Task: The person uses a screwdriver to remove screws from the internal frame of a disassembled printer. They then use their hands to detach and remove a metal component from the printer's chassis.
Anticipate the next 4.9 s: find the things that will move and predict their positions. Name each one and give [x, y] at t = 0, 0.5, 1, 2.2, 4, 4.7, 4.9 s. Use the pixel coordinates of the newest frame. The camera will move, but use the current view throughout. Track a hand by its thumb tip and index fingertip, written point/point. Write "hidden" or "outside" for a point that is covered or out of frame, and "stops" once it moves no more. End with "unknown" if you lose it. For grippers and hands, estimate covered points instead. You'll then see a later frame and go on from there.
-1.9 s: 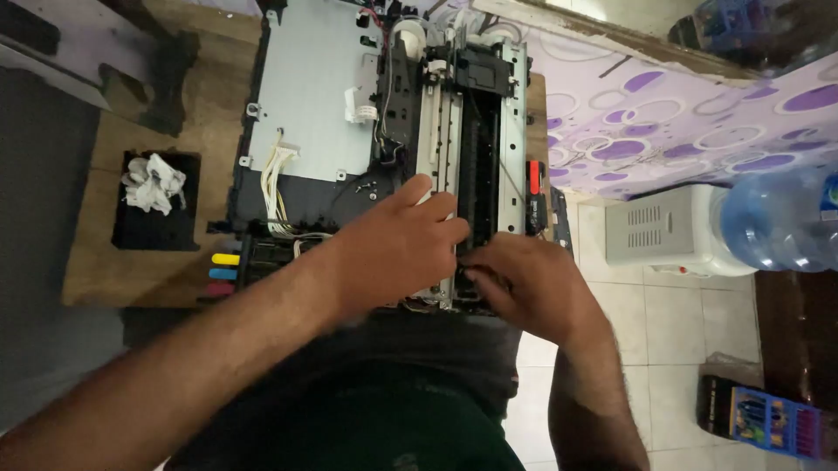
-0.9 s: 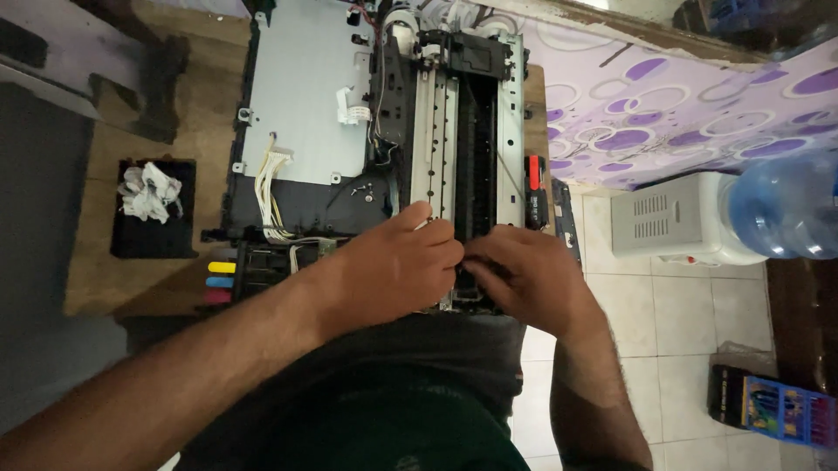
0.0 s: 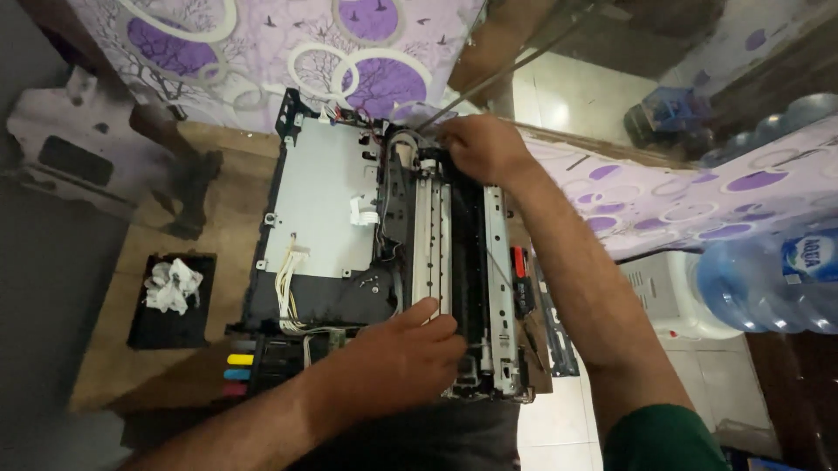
black and red multi-bit screwdriver: [521, 280] [521, 280] hidden hidden [527, 281] [782, 383] [774, 463]
thin black cable: [431, 242] [430, 240] [430, 244] [449, 272] [364, 232] stops
left hand: [437, 366]/[433, 374] [428, 363]/[434, 371] [433, 358]/[430, 369] [425, 310]/[410, 308] outside/[113, 415] [323, 423]/[341, 414] outside/[486, 413]
right hand: [453, 140]/[438, 141] [445, 133]/[447, 144] [439, 132]/[447, 148] [441, 132]/[448, 145] [524, 279]/[521, 250] [790, 375]/[722, 297] [699, 406]/[643, 316]

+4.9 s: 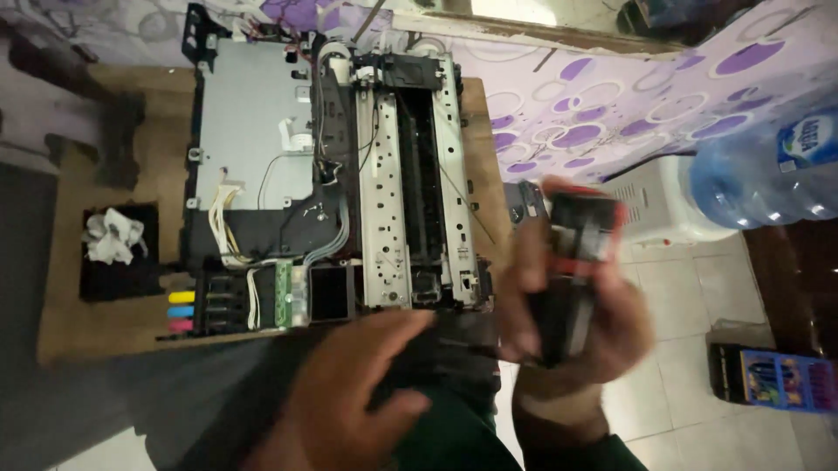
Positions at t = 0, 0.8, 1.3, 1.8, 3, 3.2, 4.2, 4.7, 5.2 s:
black and red multi-bit screwdriver: [572, 272] [512, 343] [531, 314] [560, 250] [562, 284] [560, 300] [568, 286] [568, 283] [566, 266]
left hand: [419, 400]/[422, 320] [445, 371]/[457, 336] [430, 351]/[454, 334] [474, 283]/[492, 282] [473, 297]/[495, 289] [484, 294]/[490, 300] [485, 292]/[483, 301] [487, 287]/[491, 305] [494, 291]/[498, 300]
right hand: [605, 271]/[552, 187] [464, 389]/[483, 312] [474, 364]/[505, 266] [510, 285]/[541, 206] [576, 309]/[568, 251] [573, 325]/[545, 285] [575, 302]/[576, 259] [565, 286]/[584, 259] [588, 274]/[584, 236]

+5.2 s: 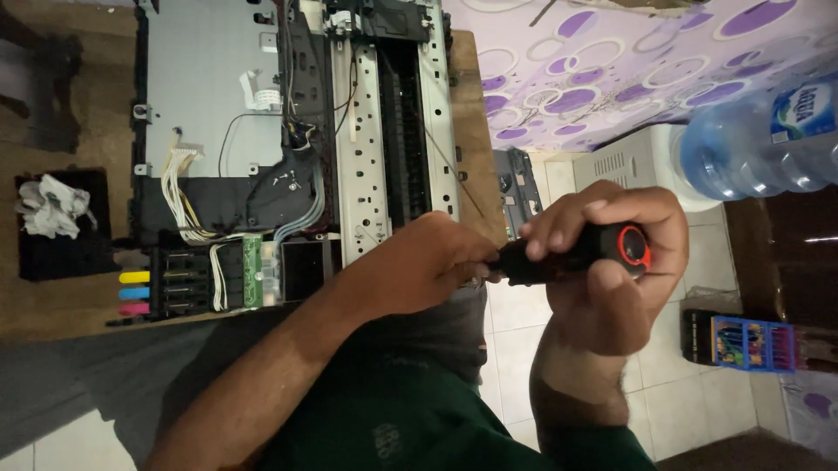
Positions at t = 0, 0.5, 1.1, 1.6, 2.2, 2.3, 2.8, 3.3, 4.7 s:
black and red multi-bit screwdriver: [576, 254] [578, 265] [563, 273] [553, 251] [579, 278] [573, 272] [571, 276] [561, 254] [555, 298]
left hand: [489, 272]/[493, 282] [492, 273]/[496, 279] [492, 280]/[483, 280] [503, 296]/[487, 257] [487, 286]/[494, 279] [472, 273]/[461, 285] [487, 288]/[495, 268] [518, 287]/[500, 270] [447, 263]/[471, 266]
right hand: [602, 264]/[597, 220] [601, 285]/[595, 229] [587, 300]/[564, 262] [516, 326]/[576, 198] [529, 319]/[594, 215] [530, 325]/[609, 201] [540, 331]/[608, 194] [518, 321]/[601, 184] [512, 335]/[579, 257]

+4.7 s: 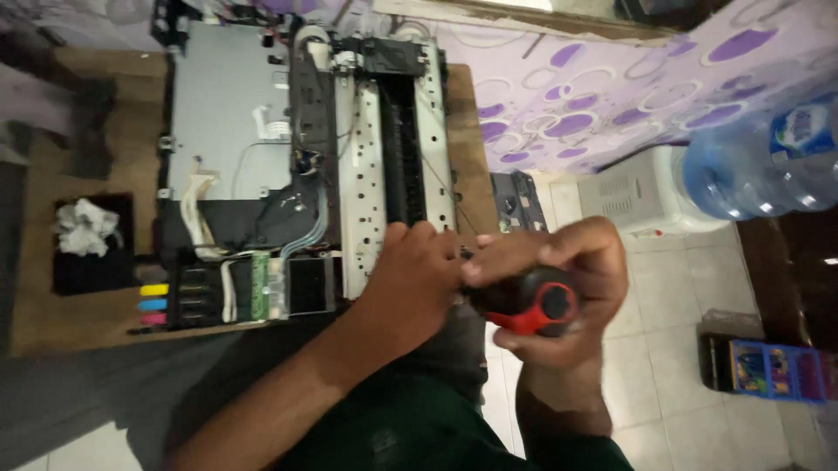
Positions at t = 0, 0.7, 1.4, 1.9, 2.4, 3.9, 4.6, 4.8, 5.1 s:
black and red multi-bit screwdriver: [526, 300] [528, 286] [546, 285] [541, 275] [567, 280] [606, 281] [593, 280] [596, 280] [605, 281]
left hand: [442, 277]/[465, 279] [457, 290]/[455, 286] [453, 277]/[457, 289] [456, 291]/[469, 279] [461, 290]/[457, 291] [262, 215]/[261, 214] [209, 175]/[220, 161] [212, 169]/[224, 161] [222, 155]/[226, 132]
right hand: [488, 335]/[546, 261] [571, 322]/[555, 225] [625, 308]/[556, 232] [574, 315]/[525, 228] [614, 333]/[586, 236] [592, 289]/[645, 271] [644, 289]/[631, 263] [650, 286]/[630, 268] [668, 296]/[648, 265]

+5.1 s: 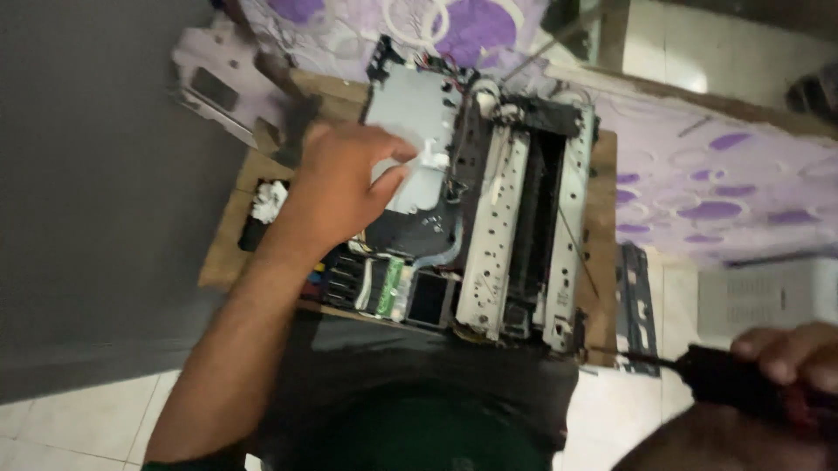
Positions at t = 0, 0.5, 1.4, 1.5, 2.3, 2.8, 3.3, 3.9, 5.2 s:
black and red multi-bit screwdriver: [757, 389] [824, 312] [780, 288] [782, 288] [767, 297] [774, 295] [758, 298] [754, 312] [792, 329]
left hand: [407, 170]/[415, 153] [645, 326]/[657, 313] [630, 316]/[637, 310] [624, 319]/[633, 311] [623, 315]/[617, 314] [610, 291]/[602, 304] [621, 305]/[610, 314] [618, 311]/[620, 313] [612, 314]/[597, 317]
right hand: outside/[822, 387] outside [830, 308]/[776, 267] [831, 311]/[775, 265] [776, 305]/[729, 279] [817, 323]/[715, 272] [763, 327]/[700, 279] [689, 341]/[718, 266] [701, 346]/[778, 266]

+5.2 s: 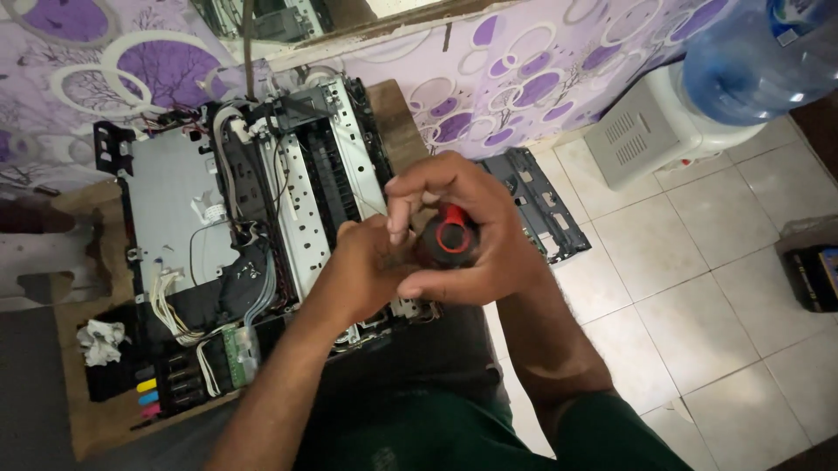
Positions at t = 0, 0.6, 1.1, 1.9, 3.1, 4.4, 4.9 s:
black and red multi-bit screwdriver: [446, 237] [431, 240] [428, 232] [442, 240] [446, 241] [559, 275] hidden
left hand: [422, 263]/[409, 275] [442, 264]/[415, 248] [432, 261]/[423, 252] [410, 263]/[420, 261] [440, 250]/[432, 259] [419, 271]/[413, 281] [178, 237]/[188, 234]
right hand: [397, 291]/[394, 196] [396, 300]/[389, 196] [398, 306]/[389, 199] [397, 298]/[383, 191] [388, 275]/[399, 209] [598, 323]/[610, 240] unknown

